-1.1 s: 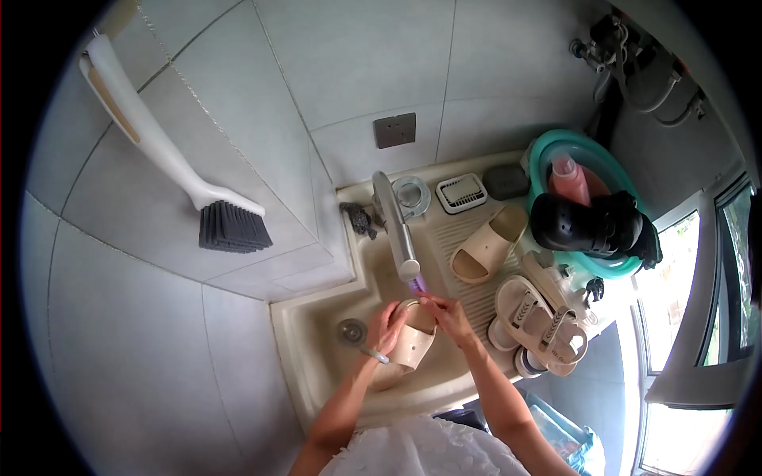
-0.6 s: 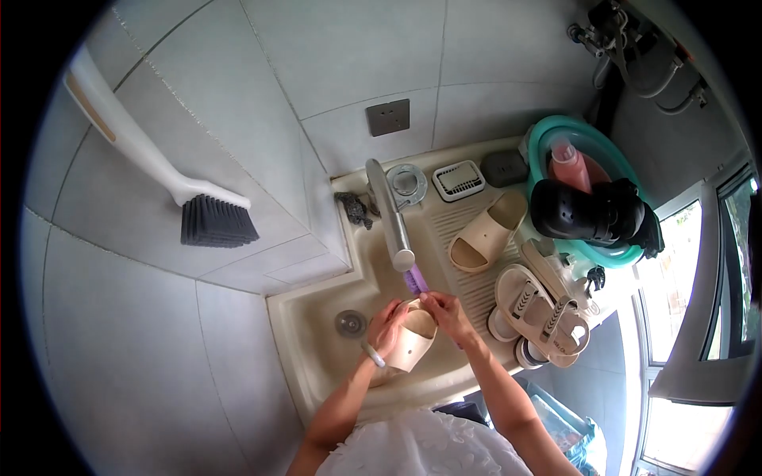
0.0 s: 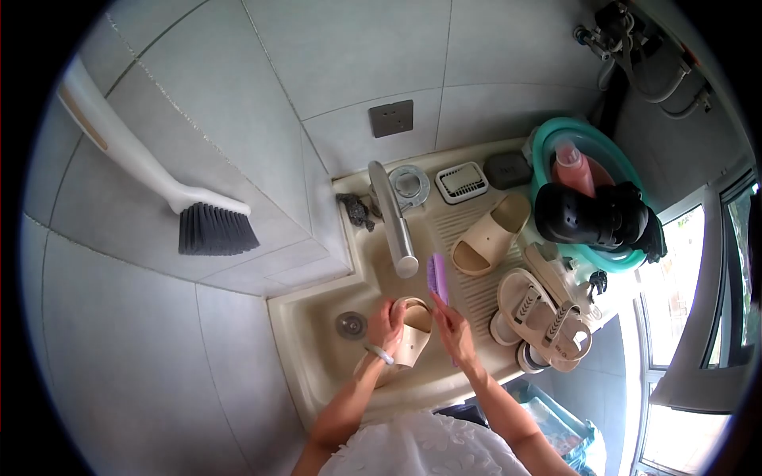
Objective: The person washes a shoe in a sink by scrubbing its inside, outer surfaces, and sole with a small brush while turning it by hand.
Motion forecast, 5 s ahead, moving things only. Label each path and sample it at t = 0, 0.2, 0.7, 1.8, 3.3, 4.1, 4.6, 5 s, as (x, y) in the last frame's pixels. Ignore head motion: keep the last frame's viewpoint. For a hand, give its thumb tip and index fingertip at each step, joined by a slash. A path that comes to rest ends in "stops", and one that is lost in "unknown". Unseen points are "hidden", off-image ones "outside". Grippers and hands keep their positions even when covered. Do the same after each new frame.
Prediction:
beige slide slipper: (407, 336) (411, 324) (412, 314) (408, 318) (396, 318) (384, 311) (383, 325) (391, 334)
small purple scrub brush: (439, 289) (450, 290) (437, 297) (396, 287) stops
left hand: (402, 303)/(397, 305) (403, 301)/(396, 299) (412, 318)/(396, 314) (407, 321)/(399, 305) (380, 304)/(375, 302) (341, 312)/(344, 294) (323, 339)/(322, 314) (324, 335)/(329, 315)
right hand: (434, 311)/(438, 294) (435, 312)/(442, 294) (437, 315)/(427, 303) (416, 308)/(415, 308) (407, 334)/(415, 323) (432, 316)/(429, 309) (449, 327)/(442, 305) (459, 344)/(447, 317)

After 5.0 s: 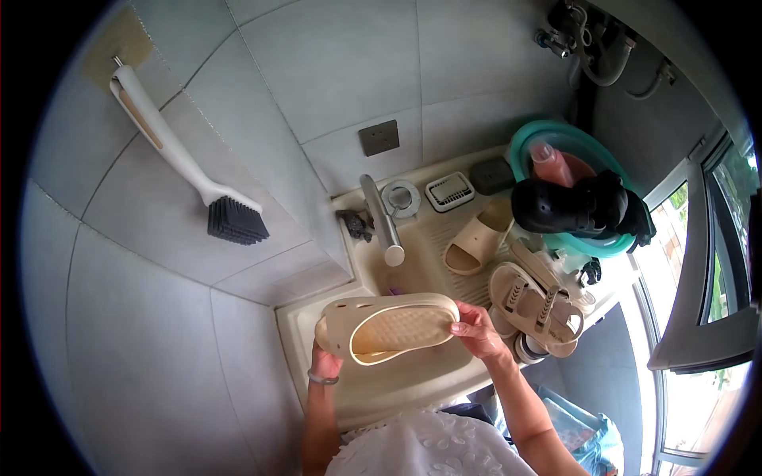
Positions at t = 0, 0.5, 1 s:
beige slide slipper: (388, 327) (380, 313) (385, 320)
left hand: (327, 335)/(333, 317) (349, 327)/(345, 313) (370, 321)/(364, 318)
right hand: (449, 327)/(438, 306) (427, 311)/(434, 293) (391, 331)/(399, 297)

